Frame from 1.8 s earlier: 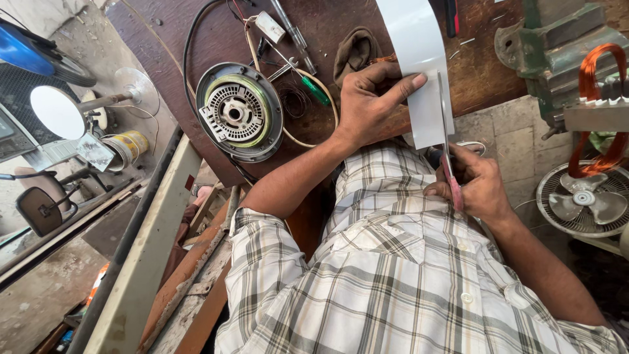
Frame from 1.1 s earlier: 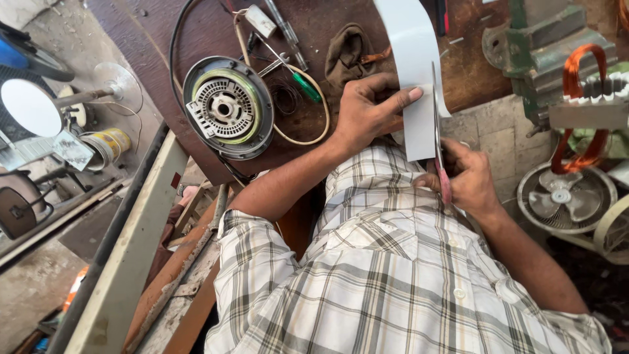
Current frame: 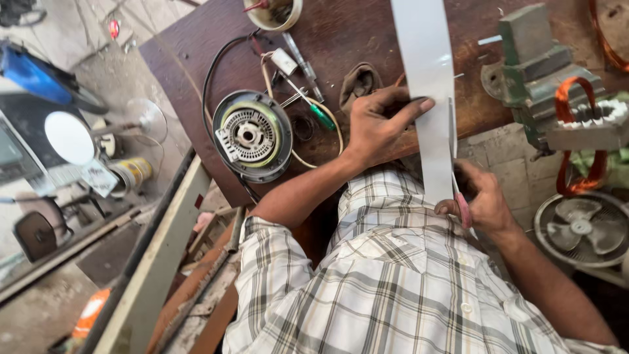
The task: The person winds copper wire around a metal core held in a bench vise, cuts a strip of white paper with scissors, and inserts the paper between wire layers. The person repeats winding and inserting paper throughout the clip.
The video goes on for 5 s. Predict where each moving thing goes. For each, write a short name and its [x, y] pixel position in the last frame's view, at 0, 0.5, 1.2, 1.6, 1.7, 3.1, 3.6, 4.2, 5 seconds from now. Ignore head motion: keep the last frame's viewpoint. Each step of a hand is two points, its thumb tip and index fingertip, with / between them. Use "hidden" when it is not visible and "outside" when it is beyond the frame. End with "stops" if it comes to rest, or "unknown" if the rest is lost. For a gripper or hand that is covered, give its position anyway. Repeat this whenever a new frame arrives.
wide white paper strip: [430, 88] [429, 95] [425, 93] [434, 99] [434, 101] [433, 122] [417, 140] [417, 135] [409, 68]
pink-handled scissors: [456, 177] [454, 178] [449, 172] [454, 168] [453, 168] [451, 158] [445, 166] [437, 163] [458, 110]
left hand: [425, 106]/[424, 98] [425, 111]/[424, 106] [419, 95]/[419, 86] [428, 85]/[430, 74] [428, 85]/[430, 74] [425, 106]/[428, 99] [412, 83]/[414, 70] [410, 93]/[411, 82] [411, 20]/[409, 21]
right hand: [434, 212]/[441, 170] [431, 207]/[437, 166] [426, 202]/[437, 164] [432, 209]/[442, 167] [433, 209]/[443, 166] [425, 198]/[435, 151] [423, 201]/[431, 158] [419, 204]/[422, 155] [437, 151]/[440, 110]

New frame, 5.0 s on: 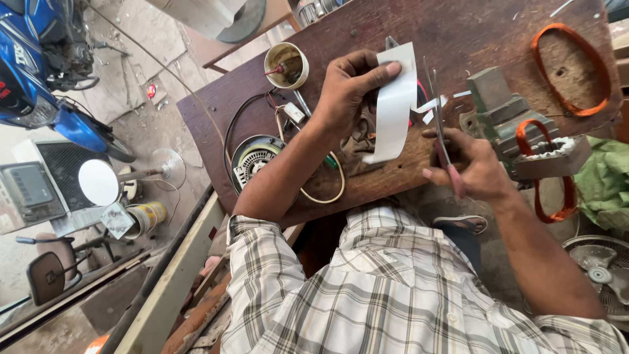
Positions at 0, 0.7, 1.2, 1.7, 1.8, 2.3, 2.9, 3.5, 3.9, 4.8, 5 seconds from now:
wide white paper strip: [394, 106] [402, 129] [428, 153] [430, 173] [431, 173] [433, 176] [430, 181] [415, 177] [380, 169] [384, 151] [375, 167]
pink-handled scissors: [442, 143] [421, 132] [444, 139] [444, 185] [445, 187] [440, 161] [435, 153] [422, 160] [375, 133] [475, 117] [455, 117]
left hand: [391, 71]/[391, 73] [407, 75]/[402, 76] [423, 80]/[424, 73] [424, 113]/[424, 108] [423, 113]/[423, 108] [422, 115]/[421, 111] [419, 120]/[416, 119] [396, 122]/[397, 121] [349, 117]/[350, 120] [403, 117]/[404, 111] [413, 138]/[421, 101]
right hand: [428, 178]/[428, 144] [400, 155]/[415, 124] [411, 201]/[418, 162] [429, 193]/[432, 162] [430, 197]/[434, 162] [422, 208]/[428, 170] [422, 193]/[431, 157] [413, 180]/[413, 150] [376, 159]/[375, 138] [461, 130]/[473, 103] [434, 136]/[457, 112]

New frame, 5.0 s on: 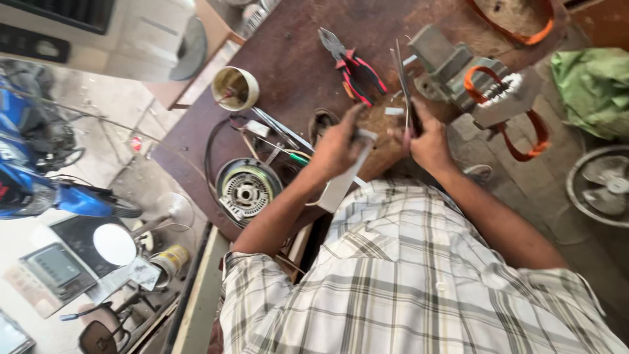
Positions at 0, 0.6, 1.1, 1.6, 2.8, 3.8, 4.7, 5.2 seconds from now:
wide white paper strip: [344, 177] [351, 182] [357, 188] [361, 156] [340, 118] [338, 123] [333, 123] [333, 125]
pink-handled scissors: [407, 103] [405, 124] [419, 129] [420, 95] [400, 141] [398, 143] [396, 144] [396, 148]
red and black pliers: [350, 63] [350, 63] [328, 76] [324, 66] stops
left hand: [372, 138]/[367, 100] [386, 135]/[377, 104] [361, 119]/[360, 93] [392, 153]/[371, 125] [384, 109]/[376, 99] [384, 112]/[376, 104] [381, 114]/[373, 106] [379, 114]/[372, 105]
right hand: [393, 128]/[408, 97] [395, 153]/[401, 124] [403, 164]/[411, 139] [397, 133]/[403, 101] [391, 170]/[390, 145] [388, 167]/[390, 143] [387, 170]/[391, 141] [388, 171]/[388, 145]

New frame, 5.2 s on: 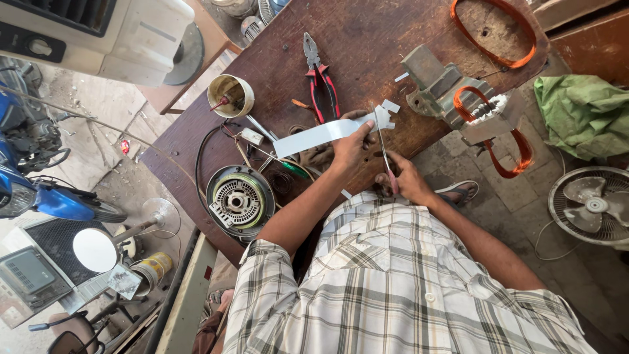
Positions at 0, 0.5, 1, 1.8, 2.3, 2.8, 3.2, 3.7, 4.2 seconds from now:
wide white paper strip: [324, 133] [323, 131] [333, 130] [333, 133] [338, 133] [340, 105] [344, 39] stops
pink-handled scissors: [385, 157] [384, 156] [385, 155] [384, 159] [384, 160] [403, 143] [372, 63] [374, 44] [374, 44]
left hand: [369, 123]/[363, 114] [368, 123]/[361, 113] [360, 120]/[357, 110] [358, 124]/[356, 114] [356, 126]/[354, 116] [369, 115]/[365, 110] [341, 57]/[322, 42] [376, 125]/[364, 107] [370, 115]/[368, 103]
right hand: [377, 180]/[378, 154] [377, 181]/[374, 159] [376, 181]/[375, 158] [375, 184]/[375, 159] [374, 186]/[374, 165] [384, 172]/[393, 135] [376, 95]/[378, 71] [386, 104]/[393, 90] [415, 136]/[420, 126]

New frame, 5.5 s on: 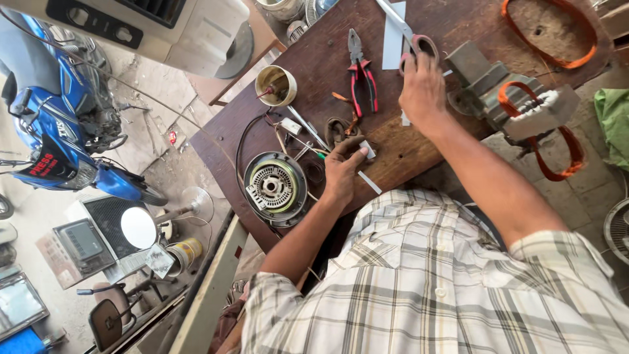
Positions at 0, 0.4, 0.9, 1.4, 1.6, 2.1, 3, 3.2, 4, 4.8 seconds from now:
pink-handled scissors: [410, 35] [406, 55] [415, 133] [417, 125] [402, 66] [402, 35] stops
small white paper piece: [368, 149] [360, 130] [403, 100] [399, 96] [397, 104] [392, 122] [478, 167] [485, 174] [537, 125] hidden
left hand: [364, 150]/[363, 138] [354, 130]/[353, 117] [396, 101]/[397, 87] [391, 103]/[392, 87] [379, 111]/[380, 100] [383, 125]/[385, 117] [466, 169]/[485, 159] [474, 175]/[494, 169] [505, 97]/[517, 84] [480, 86]/[490, 81]
right hand: [409, 80]/[412, 55] [401, 79]/[413, 59] [417, 160]/[417, 124] [408, 150]/[412, 123] [401, 104]/[413, 81] [394, 140]/[398, 123] [474, 178]/[490, 163] [477, 185]/[495, 171] [532, 137]/[545, 132] [526, 121]/[531, 118]

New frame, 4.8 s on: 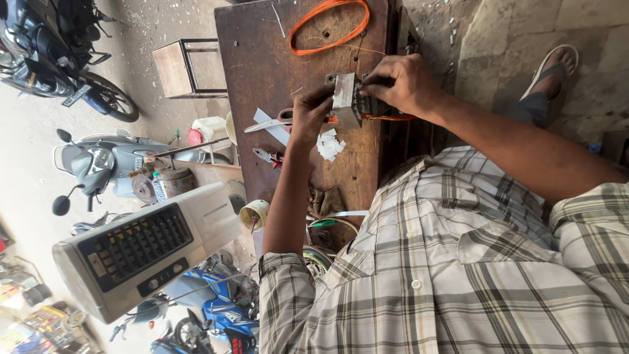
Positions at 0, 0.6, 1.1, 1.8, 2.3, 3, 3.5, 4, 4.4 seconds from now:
copper wire coil: [381, 117] [381, 117] [390, 94] [393, 100] [387, 107] [404, 95] [407, 98] [406, 102] [405, 103]
left hand: [333, 97]/[336, 85] [337, 98]/[341, 91] [335, 120]/[340, 109] [344, 134]/[336, 128] [342, 120]/[346, 119] [346, 128]/[351, 120] [347, 122]/[354, 114] stops
right hand: [366, 93]/[370, 83] [372, 101]/[374, 84] [380, 138]/[380, 115] [386, 125]/[378, 115] [418, 120]/[400, 107] [385, 128]/[374, 108] [381, 125]/[380, 101] [382, 127]/[380, 111] [384, 128]/[380, 119]

